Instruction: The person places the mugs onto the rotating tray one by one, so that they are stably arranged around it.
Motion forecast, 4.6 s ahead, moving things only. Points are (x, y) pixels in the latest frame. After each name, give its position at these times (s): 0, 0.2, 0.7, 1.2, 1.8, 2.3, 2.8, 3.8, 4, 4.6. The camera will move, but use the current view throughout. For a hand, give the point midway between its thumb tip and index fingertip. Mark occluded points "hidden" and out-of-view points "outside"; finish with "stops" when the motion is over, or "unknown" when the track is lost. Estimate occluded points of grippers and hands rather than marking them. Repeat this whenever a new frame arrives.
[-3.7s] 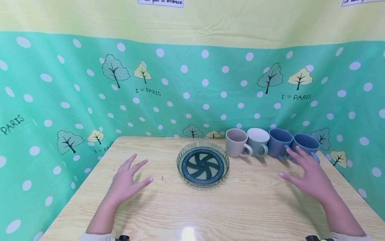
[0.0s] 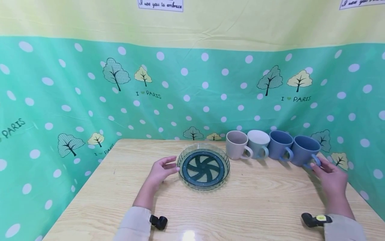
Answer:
blue mug: (305, 151) (305, 151) (306, 151) (307, 152) (311, 150) (313, 149) (314, 146) (311, 142) (310, 140) (305, 137)
right hand: (314, 161) (314, 162) (315, 162) (319, 162) (325, 161) (326, 161) (328, 158) (330, 153) (329, 152) (325, 148)

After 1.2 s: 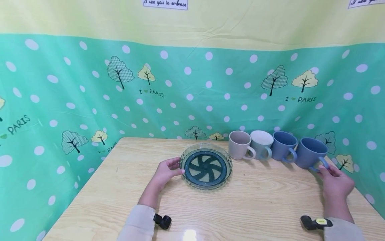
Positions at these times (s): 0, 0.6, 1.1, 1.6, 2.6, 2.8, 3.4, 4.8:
blue mug: (312, 153) (316, 151) (318, 150) (319, 147) (317, 143) (315, 142) (310, 139) (293, 136)
right hand: (324, 164) (329, 163) (331, 163) (333, 160) (335, 155) (334, 154) (330, 150) (315, 147)

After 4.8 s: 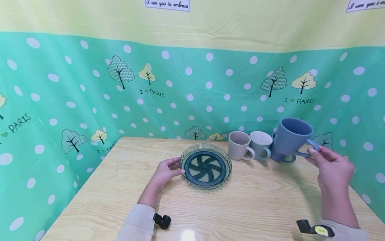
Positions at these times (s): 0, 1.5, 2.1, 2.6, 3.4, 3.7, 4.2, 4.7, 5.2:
blue mug: (292, 137) (265, 138) (255, 141) (244, 144) (235, 145) (229, 145) (220, 145) (213, 144) (209, 144)
right hand: (314, 147) (285, 149) (274, 151) (263, 154) (250, 154) (245, 153) (237, 151) (229, 150) (223, 150)

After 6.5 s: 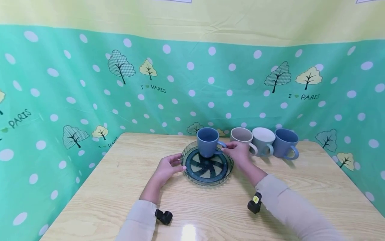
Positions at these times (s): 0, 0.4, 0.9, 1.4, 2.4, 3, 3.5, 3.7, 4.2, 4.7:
right hand: (221, 148) (219, 145) (220, 145) (223, 147) (232, 150) (246, 149) (257, 146) (260, 147) (267, 148) (274, 148)

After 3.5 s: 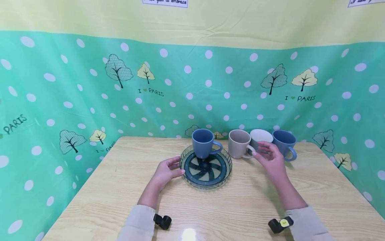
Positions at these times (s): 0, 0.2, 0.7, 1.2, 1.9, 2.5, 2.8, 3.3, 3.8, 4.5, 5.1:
right hand: (255, 148) (258, 148) (265, 149) (272, 150) (286, 147) (293, 150) (293, 150) (292, 152) (290, 153) (290, 153) (294, 154)

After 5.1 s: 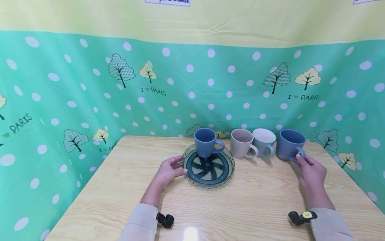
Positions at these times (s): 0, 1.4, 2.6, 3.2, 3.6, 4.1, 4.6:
blue mug: (290, 145) (293, 141) (292, 138) (289, 137) (285, 137) (275, 139) (263, 142)
right hand: (298, 153) (302, 152) (305, 148) (303, 147) (298, 148) (289, 151) (278, 154)

